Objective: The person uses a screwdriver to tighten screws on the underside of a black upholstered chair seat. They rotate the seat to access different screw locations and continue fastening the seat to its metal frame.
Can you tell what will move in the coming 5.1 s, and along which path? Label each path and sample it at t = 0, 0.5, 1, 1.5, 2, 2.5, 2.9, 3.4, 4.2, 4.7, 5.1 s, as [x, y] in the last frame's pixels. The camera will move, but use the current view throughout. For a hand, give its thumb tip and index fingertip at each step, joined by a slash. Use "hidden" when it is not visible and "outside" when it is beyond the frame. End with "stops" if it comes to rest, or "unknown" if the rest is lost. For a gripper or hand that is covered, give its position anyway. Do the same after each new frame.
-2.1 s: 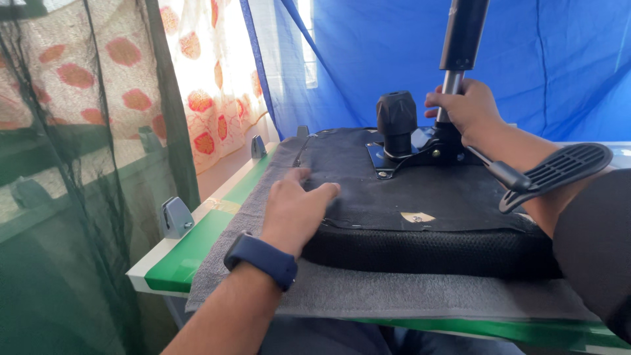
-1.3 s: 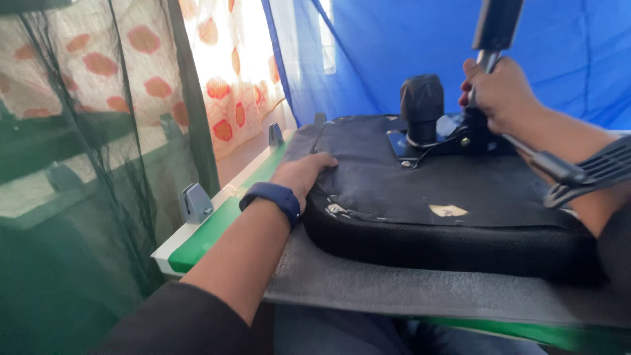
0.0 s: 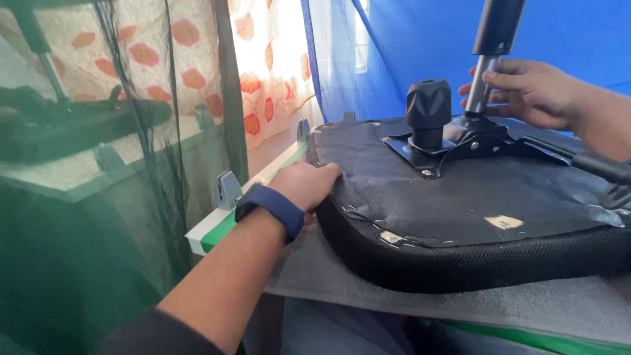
black office chair with upholstered seat: [463, 182] [449, 184] [443, 187] [457, 193] [471, 182] [471, 194] [469, 189] [484, 186] [501, 194] stops
left hand: [335, 166]/[319, 194] [325, 155]/[311, 169] [321, 142]/[312, 155] [329, 147]/[322, 154] [378, 176]/[357, 197] [327, 162]/[298, 200] [333, 152]/[322, 162] [366, 177]/[352, 189] [387, 150]/[365, 142] [505, 104]/[499, 101] [591, 97]/[589, 93]
right hand: [492, 75]/[476, 77] [440, 31]/[476, 40] [443, 65]/[467, 66] [460, 58]/[471, 70] [466, 37]/[468, 41] [465, 71]/[464, 77] [475, 57]/[469, 70] [479, 57]/[472, 64] [527, 65]/[503, 80] [573, 108]/[565, 115] outside

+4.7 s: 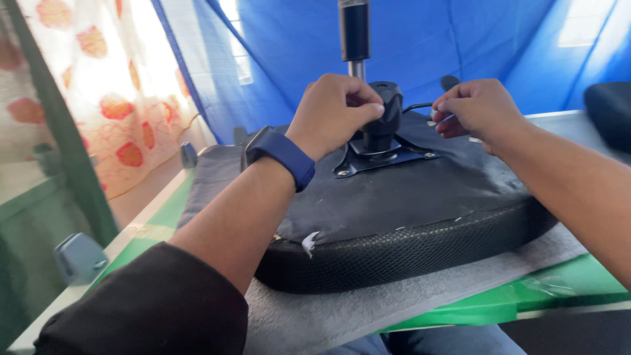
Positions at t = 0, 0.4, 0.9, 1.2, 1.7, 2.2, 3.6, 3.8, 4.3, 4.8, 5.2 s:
black-handled screwdriver: hidden hidden hidden [570, 100] [574, 80] [568, 81] [504, 12] [489, 26] [451, 79] [468, 77] [362, 75]
silver screw: hidden hidden hidden hidden hidden hidden [437, 158] [437, 158] [437, 158] [435, 162] [369, 185]
left hand: [380, 108]/[377, 106] [443, 95]/[442, 92] [432, 108]/[431, 108] [435, 104]/[435, 102] [437, 86]/[436, 86] [434, 85]/[433, 86] [429, 126]/[428, 85] [435, 144]/[436, 120] [423, 155]/[426, 151] [419, 161]/[425, 161] [303, 166]/[306, 150]
right hand: [441, 103]/[437, 110] [530, 135]/[532, 131] [537, 146]/[538, 146] [566, 91]/[580, 56] [572, 77]/[601, 22] [569, 73]/[595, 19] outside [496, 0]/outside [445, 79]/[497, 34] [469, 85]/[511, 35] [366, 83]/[379, 41]

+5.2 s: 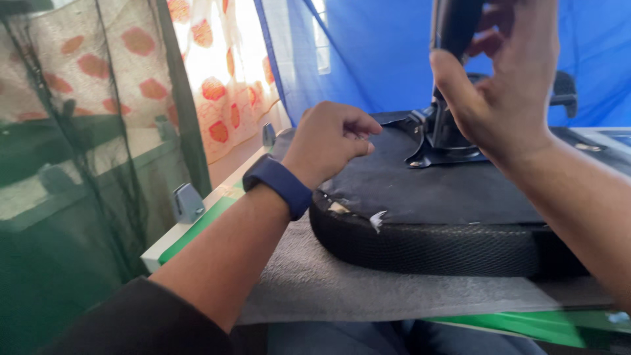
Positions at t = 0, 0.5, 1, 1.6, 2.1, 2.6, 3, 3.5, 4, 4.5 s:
black-handled screwdriver: [451, 49] [343, 85] [369, 86] [363, 97] [362, 99] [359, 104] [359, 107] [338, 98] [344, 104] [355, 123]
silver screw: [437, 171] [338, 192] [328, 189] [334, 206] [341, 210] [339, 211] [340, 210] [334, 209] [328, 205] [325, 189]
left hand: [369, 145]/[373, 129] [335, 186]/[338, 167] [322, 180]/[323, 164] [330, 196]/[332, 179] [335, 213]/[345, 200] [330, 215]/[333, 204] [329, 218]/[332, 208] [330, 214]/[341, 201] [332, 202]/[333, 193] [321, 183]/[328, 176]
right hand: [453, 59]/[478, 11] [341, 54]/[336, 31] [367, 46]/[357, 54] [368, 60]/[360, 67] [364, 63]/[355, 65] [357, 73]/[348, 66] [353, 79]/[345, 67] [330, 62]/[323, 61] [341, 65]/[334, 71] [365, 83]/[360, 93]

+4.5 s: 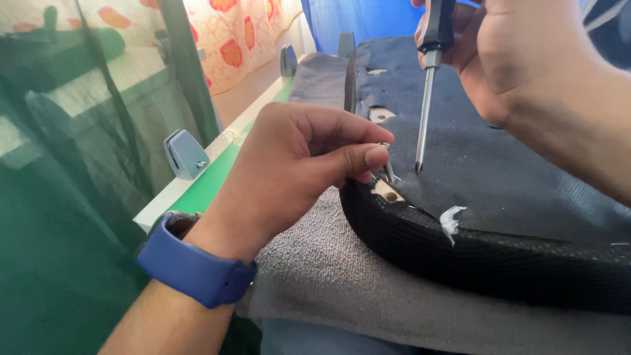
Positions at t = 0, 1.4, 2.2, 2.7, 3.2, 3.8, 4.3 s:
black-handled screwdriver: [435, 44] [419, 116] [446, 137] [442, 135] [451, 144] [435, 81] [433, 25]
silver screw: [387, 166] [364, 138] [356, 127] [357, 127] [359, 124] [364, 131] [369, 156]
left hand: [380, 153]/[387, 139] [355, 112]/[362, 121] [352, 123]/[358, 119] [354, 127]/[359, 117] [353, 128]/[361, 113] [355, 114]/[361, 111] [362, 141]/[366, 133]
right hand: outside [462, 68]/[475, 57] [468, 103]/[452, 110] [471, 109]/[451, 101] [461, 121]/[446, 122] [456, 19]/[440, 28] outside

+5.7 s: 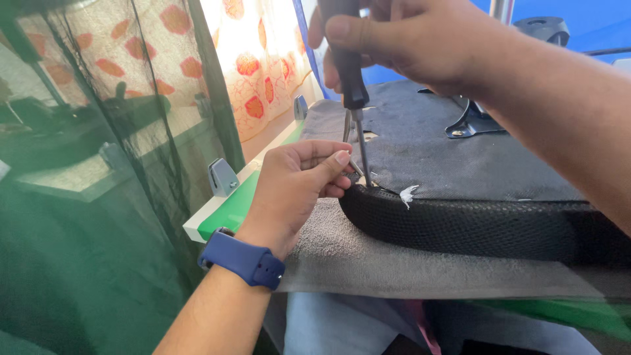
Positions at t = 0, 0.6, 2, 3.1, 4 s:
black-handled screwdriver: [353, 84] [335, 85] [333, 87] [383, 147] [400, 157]
silver screw: [354, 167] [355, 167] [353, 164] [350, 154] [356, 150]
left hand: [343, 155]/[351, 153] [346, 159]/[354, 157] [345, 153]/[355, 156] [342, 140]/[340, 135] [350, 137]/[348, 133]
right hand: [338, 38]/[324, 42] [317, 65]/[288, 1] [306, 68]/[283, 3] [398, 162]/[393, 131] [427, 172]/[416, 141]

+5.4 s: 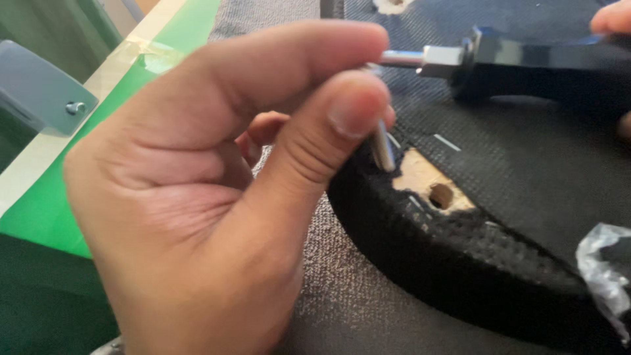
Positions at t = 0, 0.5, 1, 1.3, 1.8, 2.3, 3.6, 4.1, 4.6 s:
silver screw: [382, 136] [393, 140] [314, 128] [365, 247] hidden [285, 233] [286, 200] [285, 205] [289, 207]
left hand: [371, 78]/[353, 32] [376, 107]/[358, 66] [273, 96]/[282, 54] unknown

